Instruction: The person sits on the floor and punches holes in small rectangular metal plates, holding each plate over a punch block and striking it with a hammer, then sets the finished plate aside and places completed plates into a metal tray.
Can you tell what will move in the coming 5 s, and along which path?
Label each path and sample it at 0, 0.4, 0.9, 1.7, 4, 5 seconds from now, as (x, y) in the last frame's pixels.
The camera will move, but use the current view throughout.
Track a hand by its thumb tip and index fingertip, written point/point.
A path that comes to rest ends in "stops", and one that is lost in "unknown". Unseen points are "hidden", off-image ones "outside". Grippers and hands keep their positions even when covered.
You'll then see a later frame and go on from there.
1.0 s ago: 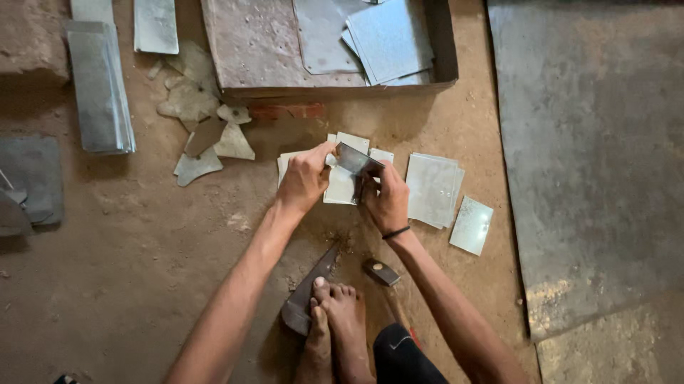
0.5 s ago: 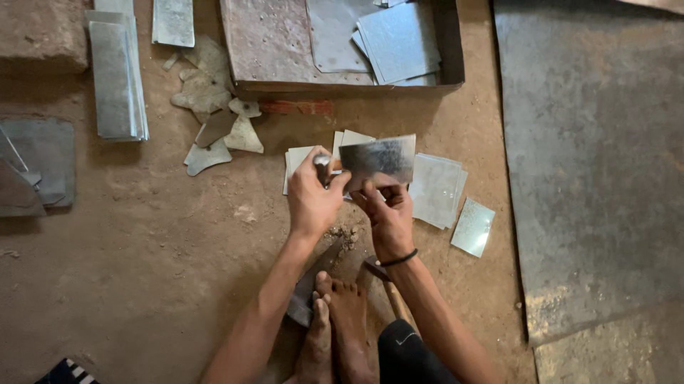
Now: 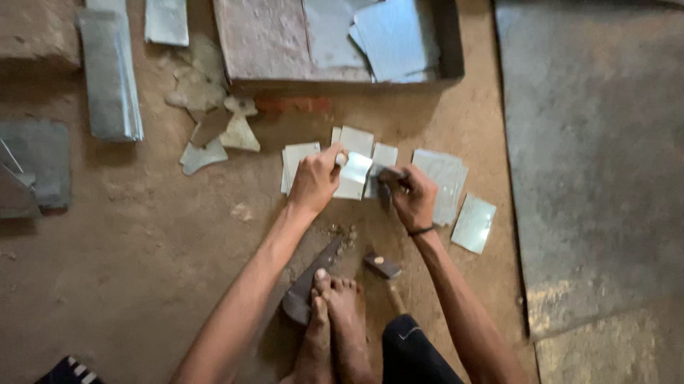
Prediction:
shiny rectangular metal plate: (371, 171) (369, 163) (222, 234) (42, 247) (113, 239) hidden
steel hand punch: (340, 160) (315, 163) (165, 252) outside (83, 299) hidden
left hand: (336, 165)/(343, 153) (346, 171)/(327, 162) (207, 242)/(186, 249) (43, 278)/(7, 300) (97, 262)/(94, 286) unknown
right hand: (389, 176)/(389, 171) (375, 187)/(380, 184) (328, 219)/(326, 207) (232, 230)/(214, 219) unknown

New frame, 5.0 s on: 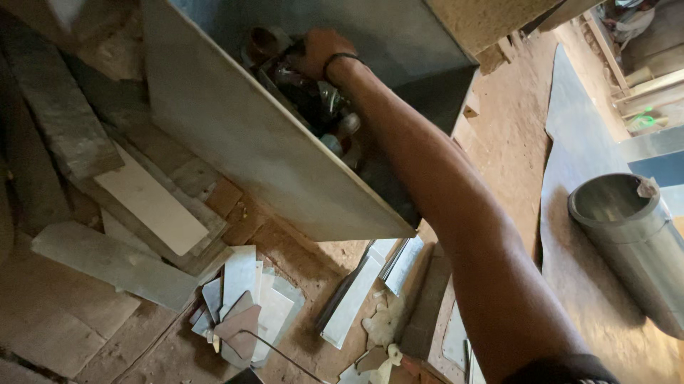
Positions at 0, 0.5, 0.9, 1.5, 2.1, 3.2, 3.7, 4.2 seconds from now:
right hand: (299, 65)/(309, 53) (290, 70)/(298, 52) (308, 34)/(313, 34) (471, 191)/(458, 194) outside outside outside outside

